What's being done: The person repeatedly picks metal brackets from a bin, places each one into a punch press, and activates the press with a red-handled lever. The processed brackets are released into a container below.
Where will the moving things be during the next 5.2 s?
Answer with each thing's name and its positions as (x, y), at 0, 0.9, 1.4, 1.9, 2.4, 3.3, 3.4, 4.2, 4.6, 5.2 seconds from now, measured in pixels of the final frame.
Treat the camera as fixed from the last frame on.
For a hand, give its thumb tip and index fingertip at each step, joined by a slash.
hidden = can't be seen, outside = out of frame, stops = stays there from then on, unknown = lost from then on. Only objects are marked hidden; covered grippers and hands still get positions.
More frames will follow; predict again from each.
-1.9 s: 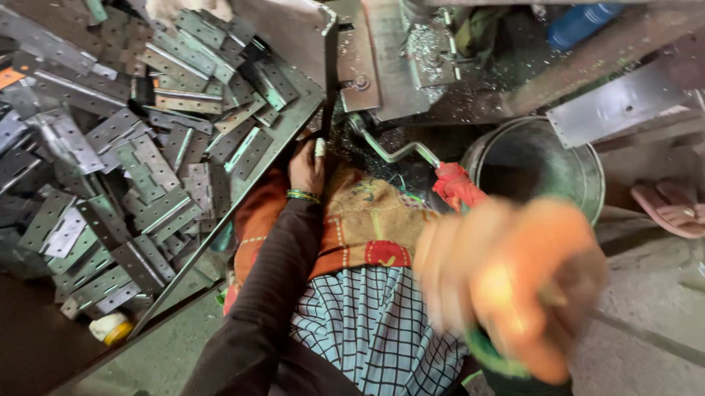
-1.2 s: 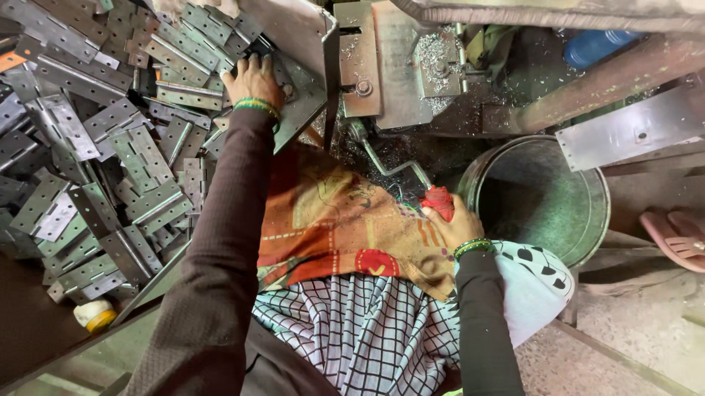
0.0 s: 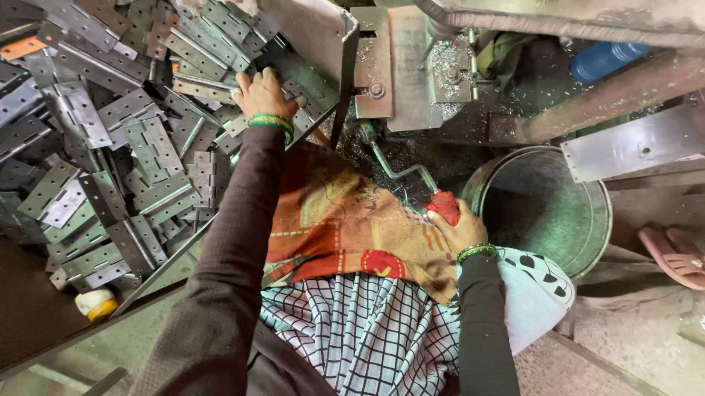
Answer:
red-handled metal lever: (436, 195) (436, 194) (437, 195) (438, 194) (440, 195) (453, 187) (443, 194) stops
perforated steel hinge bracket: (297, 100) (305, 105) (317, 104) (340, 121) (422, 105) (418, 78) (418, 76) (415, 71) (416, 56) (419, 39)
left hand: (302, 104)/(275, 79) (303, 90)/(272, 72) (318, 92)/(313, 85) (342, 133)/(341, 107) (420, 133)/(403, 96) (418, 108)/(409, 83) (415, 106)/(409, 78) (411, 106)/(411, 79) (408, 92)/(407, 68) (416, 75)/(412, 52)
right hand: (430, 214)/(449, 202) (428, 214)/(448, 201) (428, 214)/(450, 201) (431, 214)/(451, 199) (433, 212)/(462, 202) (451, 210)/(477, 196) (437, 210)/(463, 197) (436, 209)/(462, 197) (436, 211)/(461, 194) (437, 216)/(464, 199)

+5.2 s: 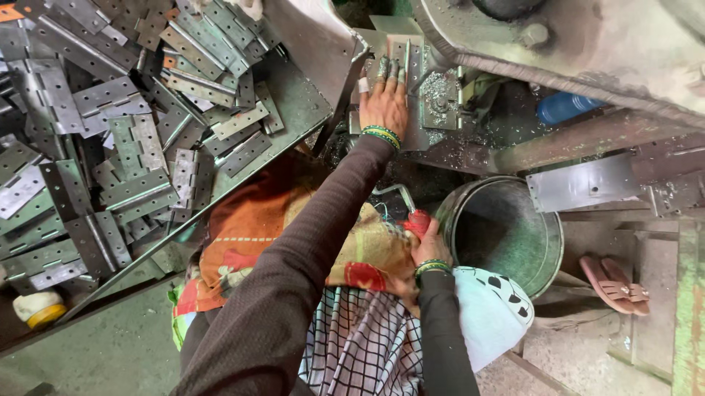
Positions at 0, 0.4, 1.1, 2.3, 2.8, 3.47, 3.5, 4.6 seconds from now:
red-handled metal lever: (413, 212) (424, 202) (411, 207) (432, 197) (418, 209) (422, 208) (425, 205) (416, 210)
perforated steel hinge bracket: (405, 65) (404, 80) (405, 99) (405, 109) (404, 103) (406, 87) (406, 88) (405, 64)
left hand: (400, 97)/(398, 76) (412, 110)/(397, 84) (402, 117)/(393, 100) (412, 146)/(396, 114) (401, 135)/(400, 107) (396, 120)/(398, 96) (394, 120)/(398, 94) (400, 108)/(402, 87)
right hand: (409, 233)/(435, 219) (423, 225)/(447, 210) (405, 228)/(429, 215) (426, 214)/(453, 205) (411, 221)/(438, 210) (418, 223)/(442, 215) (421, 222)/(444, 214) (412, 229)/(436, 221)

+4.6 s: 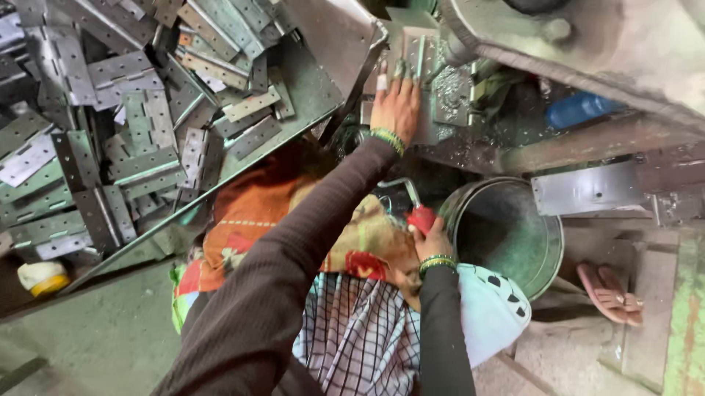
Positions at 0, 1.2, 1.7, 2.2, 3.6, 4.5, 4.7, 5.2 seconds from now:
perforated steel hinge bracket: hidden hidden hidden hidden hidden (396, 119) (422, 116) (424, 114)
left hand: (410, 103)/(414, 83) (250, 120)/(249, 90) (229, 96)/(185, 58) (225, 99)/(181, 40) (242, 128)/(230, 94) (370, 133)/(384, 117) (403, 144)/(415, 128) (420, 146)/(413, 107)

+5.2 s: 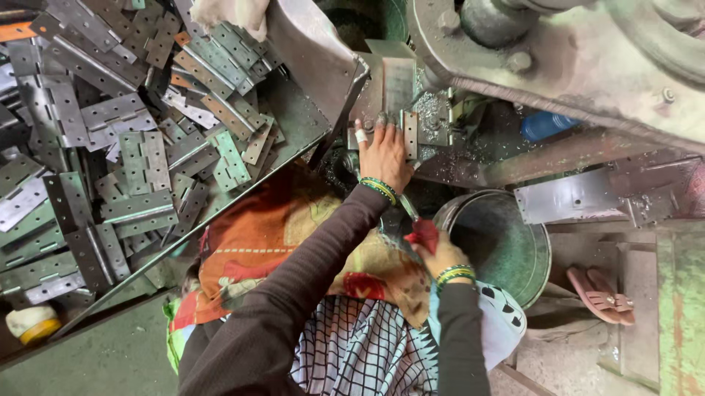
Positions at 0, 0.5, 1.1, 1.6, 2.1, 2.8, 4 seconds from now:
red-handled metal lever: (418, 221) (405, 231) (414, 228) (413, 227) (425, 213) (428, 204) (416, 225)
perforated steel hinge bracket: (408, 134) (403, 135) (397, 129) (398, 127) (396, 121) (396, 117) (398, 124)
left hand: (406, 165)/(397, 128) (397, 169)/(391, 128) (400, 161)/(391, 120) (402, 162)/(392, 129) (393, 156)/(391, 131) (396, 148)/(392, 125) (401, 160)/(395, 124)
right hand: (413, 245)/(438, 232) (399, 245)/(421, 235) (409, 249)/(433, 235) (409, 244)/(434, 234) (423, 229)/(447, 223) (425, 218)/(450, 210) (411, 241)/(435, 229)

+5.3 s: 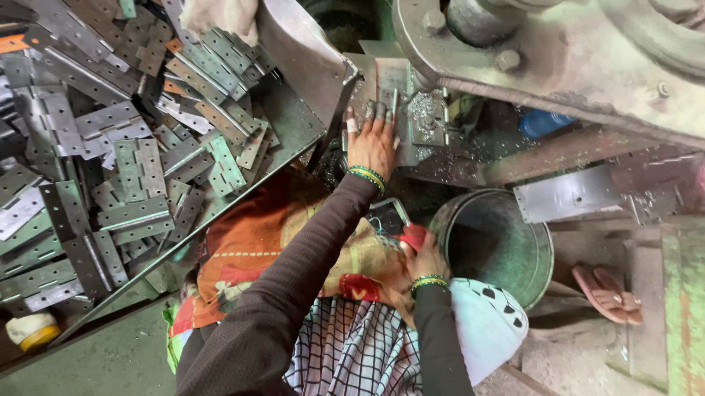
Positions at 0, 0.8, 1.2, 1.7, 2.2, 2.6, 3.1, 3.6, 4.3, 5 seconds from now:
perforated steel hinge bracket: (393, 111) (394, 99) (390, 87) (395, 150) (404, 133) (421, 154) (419, 159) (394, 137) (392, 127) (396, 123)
left hand: (394, 139)/(388, 119) (384, 127)/(385, 106) (388, 115)/(383, 90) (397, 180)/(389, 144) (410, 140)/(402, 125) (413, 168)/(412, 154) (406, 192)/(410, 149) (396, 158)/(390, 121) (400, 157)/(388, 124) (398, 158)/(392, 129)

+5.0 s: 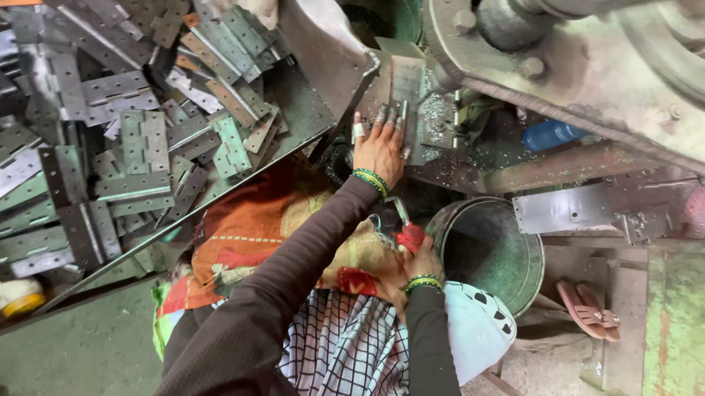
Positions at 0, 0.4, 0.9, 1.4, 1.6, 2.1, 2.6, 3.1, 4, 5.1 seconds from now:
red-handled metal lever: (408, 225) (420, 218) (422, 216) (413, 222) (421, 214) (419, 216) (408, 224) (411, 220) (414, 219) (405, 222)
perforated steel hinge bracket: (403, 122) (406, 112) (405, 112) (406, 109) (405, 100) (404, 93) (403, 89) hidden hidden hidden
perforated steel hinge bracket: (134, 192) (134, 192) (134, 192) (134, 192) (134, 192) (134, 192) (134, 192) (134, 192) (148, 188) (409, 144)
left hand: (402, 157)/(399, 128) (400, 135)/(401, 120) (395, 142)/(398, 120) (396, 136)/(397, 122) (396, 126)/(398, 108) (393, 119)/(397, 106) (388, 132)/(395, 112) (399, 147)/(401, 131) (153, 204)/(135, 163) (393, 141)/(375, 112)
right hand: (402, 245)/(425, 236) (416, 239)/(442, 234) (420, 236)/(446, 230) (405, 241)/(430, 230) (417, 234)/(443, 227) (414, 234)/(437, 227) (403, 242)/(425, 231) (405, 236)/(428, 228) (406, 239)/(430, 231) (398, 240)/(422, 231)

